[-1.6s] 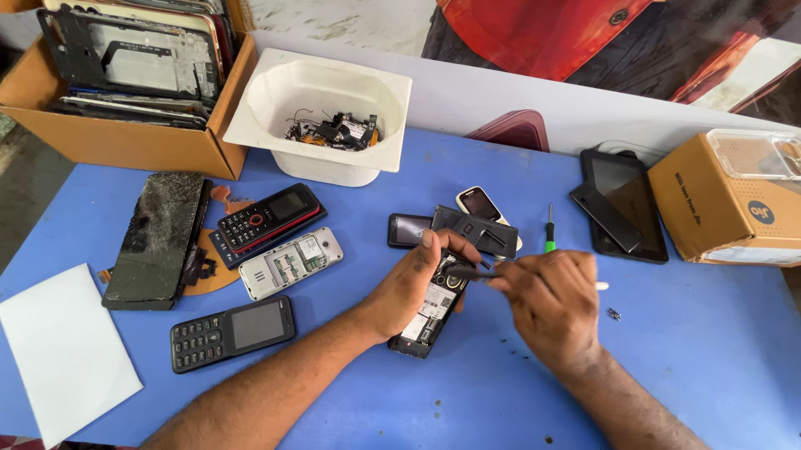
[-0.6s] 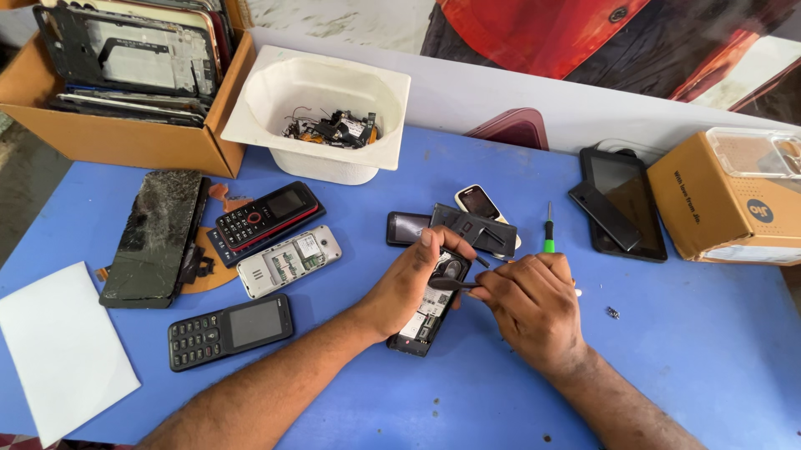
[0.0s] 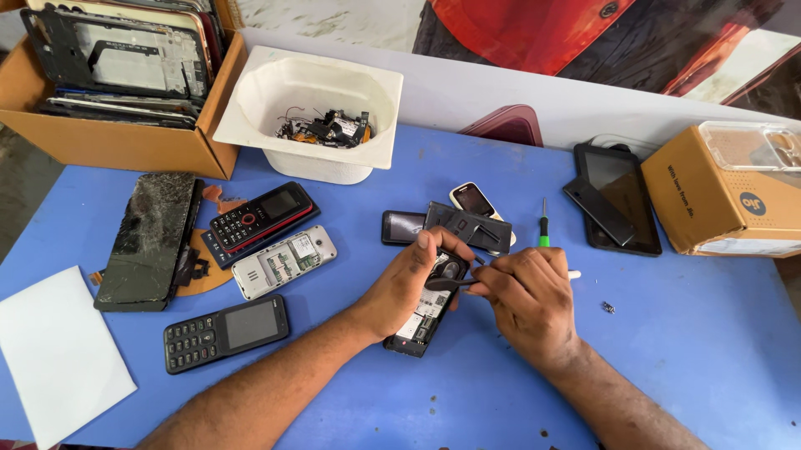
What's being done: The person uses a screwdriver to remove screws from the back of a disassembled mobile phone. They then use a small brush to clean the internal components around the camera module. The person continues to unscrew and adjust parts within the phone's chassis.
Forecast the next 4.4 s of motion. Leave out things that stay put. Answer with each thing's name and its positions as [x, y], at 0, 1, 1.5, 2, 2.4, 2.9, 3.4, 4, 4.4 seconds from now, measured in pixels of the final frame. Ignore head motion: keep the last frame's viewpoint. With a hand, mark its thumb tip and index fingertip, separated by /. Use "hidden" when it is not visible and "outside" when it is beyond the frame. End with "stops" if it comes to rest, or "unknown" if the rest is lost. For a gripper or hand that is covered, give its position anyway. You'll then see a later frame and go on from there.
gray and white toothbrush: [504, 280] [507, 279] [518, 274] [519, 268] [518, 272] [506, 277] [513, 271] [519, 270] [508, 278]
right hand: [470, 283]/[483, 276] [474, 280]/[487, 275] [482, 276]/[496, 271] [485, 269]/[498, 264] [479, 275]/[497, 267] [468, 286]/[484, 276] [477, 274]/[492, 266] [480, 274]/[495, 266] [472, 284]/[488, 274]

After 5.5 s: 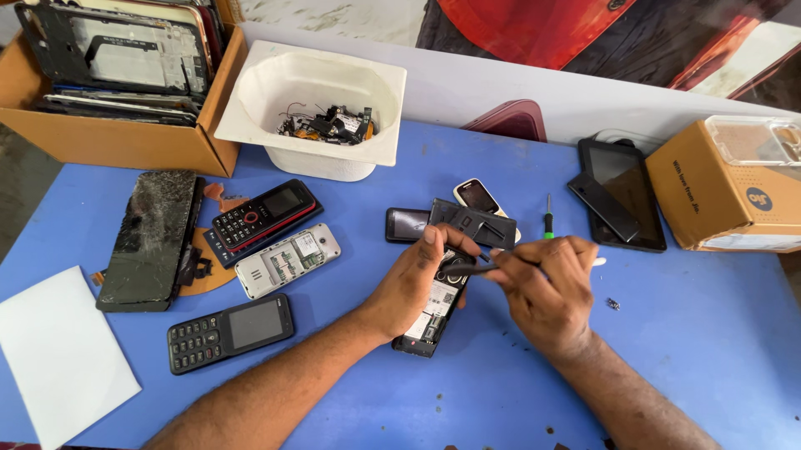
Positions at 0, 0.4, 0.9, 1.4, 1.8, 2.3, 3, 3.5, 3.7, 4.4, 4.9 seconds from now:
black phone with exposed internals: [434, 302] [434, 305] [434, 305] [436, 306] [436, 307] [437, 304] [429, 301] [426, 305] [426, 305] [444, 289] [439, 288]
gray and white toothbrush: [524, 266] [521, 267] [519, 269] [524, 269] [523, 275] [515, 278] [520, 274] [538, 260] [535, 270] [539, 260] [561, 230]
left hand: [430, 231]/[474, 258] [431, 231]/[474, 259] [431, 233]/[472, 258] [423, 229]/[481, 263] [424, 233]/[483, 265] [428, 242]/[487, 269] [415, 236]/[478, 261] [412, 235]/[473, 259] [415, 235]/[475, 259] [415, 223]/[460, 218] [400, 210]/[453, 230]
right hand: [477, 278]/[495, 261] [478, 274]/[495, 259] [476, 276]/[492, 263] [485, 275]/[500, 261] [481, 276]/[499, 266] [477, 286]/[498, 269] [489, 282]/[504, 269] [506, 270]/[518, 263] [497, 272]/[513, 271] [512, 255]/[523, 238] [541, 222]/[545, 213]

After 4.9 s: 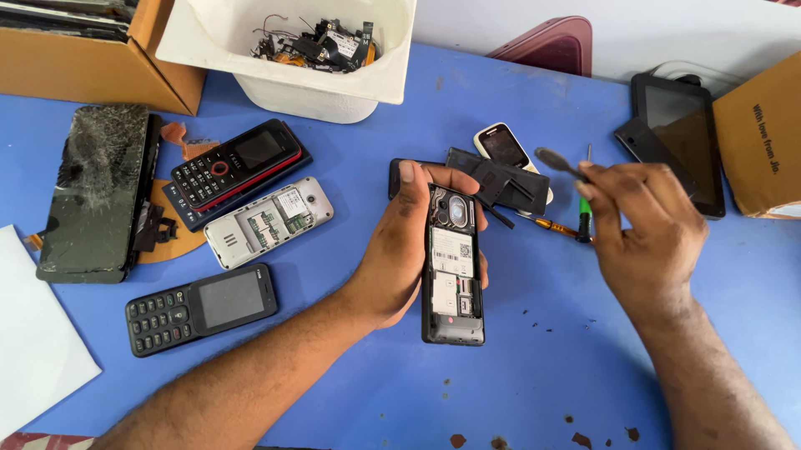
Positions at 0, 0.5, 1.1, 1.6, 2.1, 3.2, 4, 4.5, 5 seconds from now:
black phone with exposed internals: [452, 265] [448, 266] [445, 261] [448, 262] [450, 257] [451, 255] [451, 251] stops
gray and white toothbrush: [607, 191] [602, 184] [609, 190] [637, 172] [561, 251] [546, 274] [553, 283] [545, 281] [565, 263]
left hand: [405, 166]/[471, 190] [396, 160]/[467, 195] [400, 164]/[468, 192] [412, 165]/[469, 192] [454, 185]/[502, 198] [443, 174]/[493, 191] [439, 175]/[488, 188] [432, 167]/[482, 181] [441, 170]/[488, 185]
right hand: [582, 181]/[589, 170] [582, 176]/[582, 170] [573, 186]/[578, 171] [606, 161]/[614, 148] [520, 254]/[523, 243] [490, 286]/[506, 270] [494, 284]/[507, 276] [493, 287]/[508, 274] [504, 276]/[515, 260]

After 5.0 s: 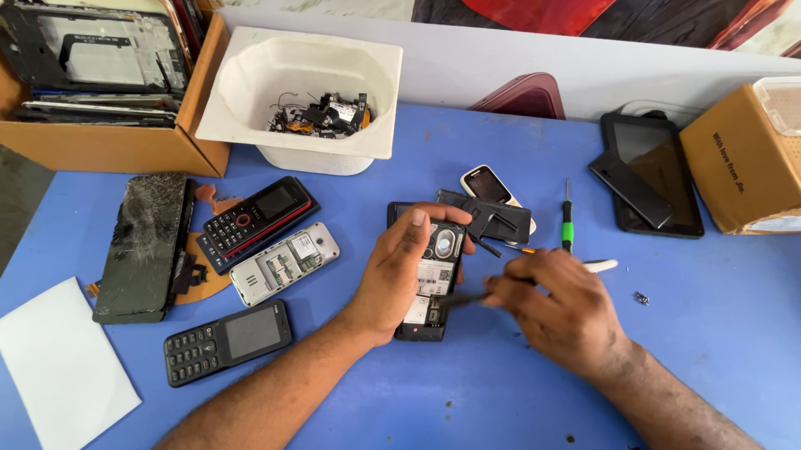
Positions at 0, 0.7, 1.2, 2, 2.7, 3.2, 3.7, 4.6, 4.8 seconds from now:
gray and white toothbrush: [526, 285] [627, 205] [599, 208] [606, 213] [600, 222] stops
green and black screwdriver: [567, 226] [567, 226] [567, 226] [567, 226] [563, 230] [530, 264] [493, 305] [484, 321] [484, 324]
left hand: [417, 212]/[463, 221] [418, 211]/[460, 221] [421, 214]/[461, 224] [424, 216]/[463, 227] [411, 216]/[464, 229] [382, 212]/[456, 216] [404, 221]/[455, 216] [397, 223]/[447, 216] [401, 229]/[449, 216]
right hand: [485, 302]/[493, 287] [605, 199]/[599, 183] [573, 210]/[573, 191] [587, 204]/[599, 183] [552, 232]/[556, 207] [530, 268]/[528, 258] [487, 312]/[485, 296] [475, 314]/[477, 292] [472, 322]/[477, 294]

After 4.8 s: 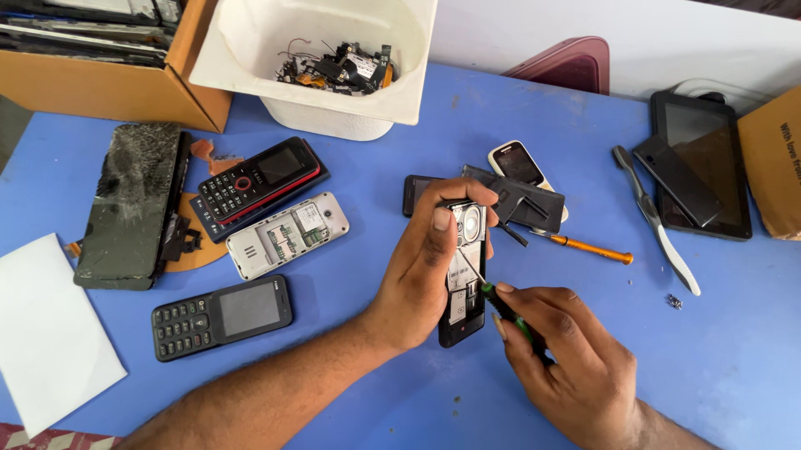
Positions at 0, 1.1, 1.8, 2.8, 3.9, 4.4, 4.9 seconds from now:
black phone with exposed internals: [463, 273] [470, 280] [475, 285] [479, 295] [488, 288] [486, 295] [489, 295]
green and black screwdriver: [519, 324] [506, 331] [519, 331] [534, 321] [554, 330] [548, 334] [536, 336]
left hand: [440, 212]/[490, 198] [442, 217]/[492, 207] [460, 225]/[497, 217] [461, 216]/[504, 223] [482, 233]/[512, 210] [475, 230]/[501, 229] [471, 231]/[497, 228]
right hand: [501, 317]/[512, 289] [508, 335]/[506, 302] [499, 325]/[499, 287] [516, 309]/[509, 285] [528, 313]/[522, 282] [523, 316]/[518, 287] [508, 316]/[511, 296]

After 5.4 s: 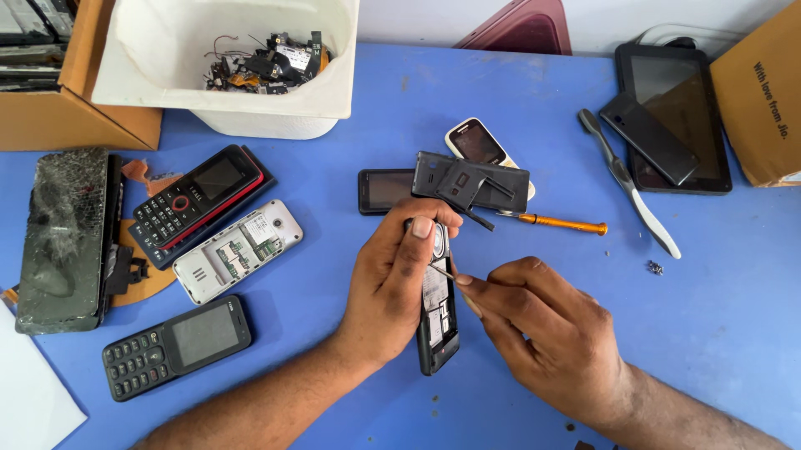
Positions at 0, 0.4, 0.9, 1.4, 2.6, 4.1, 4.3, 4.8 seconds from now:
black phone with exposed internals: [436, 295] [436, 293] [440, 293] [435, 299] [455, 322] [430, 299] stops
green and black screwdriver: [513, 312] [502, 322] [489, 322] [531, 311] [520, 310] [537, 292] [532, 303] [649, 282]
left hand: [421, 223]/[453, 225] [417, 221]/[446, 219] [414, 225]/[443, 218] [406, 212]/[464, 222] [457, 242]/[489, 248] [406, 208]/[467, 217] [404, 207]/[461, 219] [397, 207]/[453, 218]
right hand: [479, 302]/[472, 279] [467, 306]/[465, 286] [462, 311]/[462, 291] [485, 294]/[504, 259] [473, 290]/[488, 269] [508, 288]/[521, 237] [538, 285]/[507, 260] [780, 302]/[556, 235]

